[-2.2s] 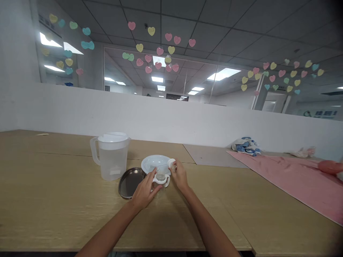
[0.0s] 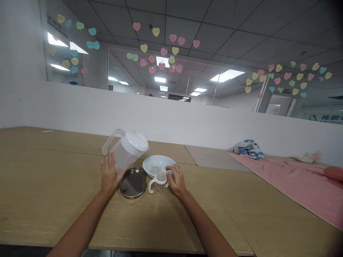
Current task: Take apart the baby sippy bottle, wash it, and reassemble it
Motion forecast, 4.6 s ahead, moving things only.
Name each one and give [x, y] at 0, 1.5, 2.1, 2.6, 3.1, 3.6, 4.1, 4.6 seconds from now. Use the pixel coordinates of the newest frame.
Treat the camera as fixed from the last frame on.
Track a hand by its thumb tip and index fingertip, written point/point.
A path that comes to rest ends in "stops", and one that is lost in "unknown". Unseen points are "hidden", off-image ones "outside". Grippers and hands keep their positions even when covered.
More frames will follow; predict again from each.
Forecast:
translucent lidded pitcher: [128, 151] hidden hidden [115, 157] stops
yellow sponge brush with green handle: hidden hidden [178, 166] [181, 165] [180, 163] [189, 153] [159, 161] [162, 157]
clear straw with white weight: hidden hidden hidden hidden [161, 169] [156, 158] [151, 166] [147, 161]
right hand: [167, 174]/[164, 170] [171, 170]/[170, 163] [181, 176]/[181, 169] [186, 173]/[186, 168] [185, 169]/[184, 166] [191, 168]/[190, 164] [174, 169]/[173, 174] [172, 168]/[171, 168]

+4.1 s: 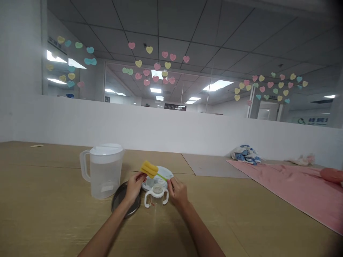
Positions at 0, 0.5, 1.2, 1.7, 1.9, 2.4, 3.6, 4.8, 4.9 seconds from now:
yellow sponge brush with green handle: [154, 172] [157, 167] [159, 173] [160, 176] [159, 177] [157, 177] [156, 175] [150, 178] [150, 178]
clear straw with white weight: [144, 178] [140, 173] [131, 178] [132, 186] hidden hidden [118, 201] stops
clear dome bottle cap: hidden hidden hidden hidden hidden hidden [147, 181] [140, 176] [138, 176]
left hand: [148, 173]/[149, 173] [142, 174]/[143, 173] [130, 173]/[130, 173] [133, 183]/[134, 186] [135, 184]/[134, 182] [144, 180]/[144, 177] [147, 183]/[148, 181] [143, 179]/[141, 167] [138, 176]/[136, 165]
right hand: [169, 180]/[168, 186] [167, 179]/[167, 179] [169, 177]/[173, 183] [169, 178]/[173, 185] [168, 180]/[172, 186] [166, 179]/[172, 187] [168, 176]/[172, 185] [168, 178]/[172, 190] [167, 179]/[171, 191]

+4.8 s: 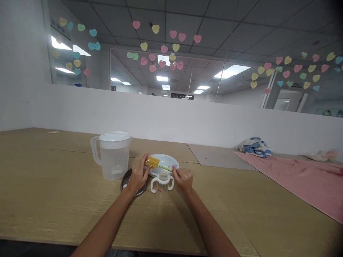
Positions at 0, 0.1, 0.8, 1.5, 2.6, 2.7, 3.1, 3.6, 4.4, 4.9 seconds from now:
yellow sponge brush with green handle: [156, 165] [156, 165] [166, 156] [164, 163] [165, 159] [167, 158] [167, 160] [163, 166] [168, 166] [162, 170]
clear dome bottle cap: [147, 163] [145, 163] [139, 166] [141, 170] [138, 174] stops
clear silicone nipple: hidden hidden hidden hidden hidden hidden [159, 171] [149, 166] [136, 181] [141, 183]
left hand: [149, 166]/[147, 154] [145, 163]/[143, 153] [143, 166]/[137, 157] [142, 174]/[142, 163] [157, 172]/[159, 173] [158, 173]/[160, 175] [163, 172]/[164, 174] [148, 165]/[147, 164] [137, 179]/[138, 178] [137, 179]/[141, 176]
right hand: [174, 166]/[177, 177] [173, 167]/[177, 178] [181, 162]/[180, 170] [180, 165]/[180, 172] [180, 162]/[180, 171] [182, 162]/[180, 170] [181, 164]/[180, 172] [179, 166]/[178, 174] [184, 172]/[181, 180] [180, 173]/[177, 172]

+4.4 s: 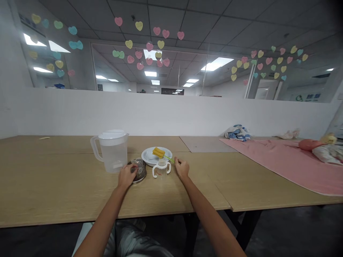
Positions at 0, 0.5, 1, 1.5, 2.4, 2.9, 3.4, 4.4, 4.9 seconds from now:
white screw collar ring: hidden hidden hidden hidden hidden hidden [154, 161] [147, 159] [145, 158]
yellow sponge brush with green handle: [162, 155] [158, 158] [165, 153] [164, 156] [162, 157] [164, 155] [165, 153] [158, 159] [156, 159]
left hand: [137, 168]/[137, 167] [137, 168]/[140, 166] [137, 168]/[140, 165] [137, 167]/[140, 163] [157, 159]/[154, 161] [156, 159]/[154, 163] [157, 160]/[151, 164] [149, 164]/[147, 155] [145, 161]/[147, 153]
right hand: [176, 158]/[175, 165] [173, 159]/[171, 159] [176, 156]/[173, 155] [174, 156]/[171, 156] [178, 157]/[175, 158] [179, 156]/[176, 157] [180, 156]/[178, 156] [174, 156]/[174, 157] [171, 158]/[171, 156]

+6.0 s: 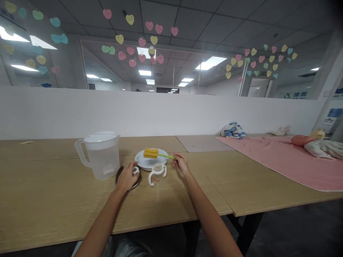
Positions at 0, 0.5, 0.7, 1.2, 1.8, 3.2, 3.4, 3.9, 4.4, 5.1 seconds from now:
clear sippy bottle with white handles: [158, 173] [158, 173] [158, 173] [158, 173] [158, 173] [145, 170] [145, 171] [148, 171] [147, 168] [143, 165]
yellow sponge brush with green handle: [156, 154] [155, 155] [155, 155] [156, 155] [155, 155] [165, 157] [164, 158] [162, 163] [155, 163] [161, 159]
left hand: [136, 172]/[138, 164] [136, 173]/[136, 167] [135, 173]/[136, 169] [134, 171]/[136, 170] [133, 171]/[134, 169] [148, 172]/[149, 160] [149, 174]/[151, 162] [150, 176]/[155, 166] [146, 174]/[154, 163] [142, 170]/[153, 161]
right hand: [174, 155]/[175, 155] [173, 155]/[174, 155] [173, 155]/[174, 155] [173, 155]/[174, 155] [173, 155]/[174, 155] [182, 148]/[182, 152] [181, 149]/[182, 152] [176, 151]/[177, 153] [172, 153]/[172, 155] [178, 152]/[179, 155]

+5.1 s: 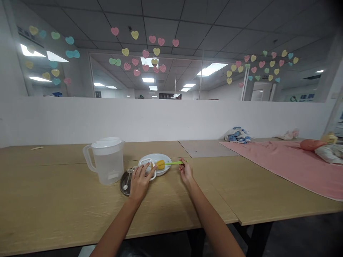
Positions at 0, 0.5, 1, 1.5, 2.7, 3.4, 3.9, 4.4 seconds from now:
clear sippy bottle with white handles: [146, 170] [137, 170] [155, 177] stops
yellow sponge brush with green handle: [164, 164] [171, 160] [173, 160] [175, 158] [175, 163] [169, 170] stops
clear silicone nipple: hidden hidden hidden [134, 171] [142, 166] [150, 169] stops
thin straw-cleaning brush: hidden [155, 165] [155, 165] [155, 165] [155, 165] [155, 165] [159, 159] [147, 154]
left hand: [146, 175]/[156, 167] [140, 173]/[144, 162] [155, 182]/[149, 167] [137, 171]/[135, 166] [141, 166]/[145, 161] [150, 170]/[151, 172] [149, 169]/[152, 164] [149, 167]/[151, 170]
right hand: [181, 157]/[182, 160] [189, 158]/[188, 162] [189, 159]/[189, 163] [190, 161]/[191, 165] [179, 168]/[179, 168] [175, 166]/[173, 168] [170, 160]/[170, 159] [154, 146]/[153, 150]

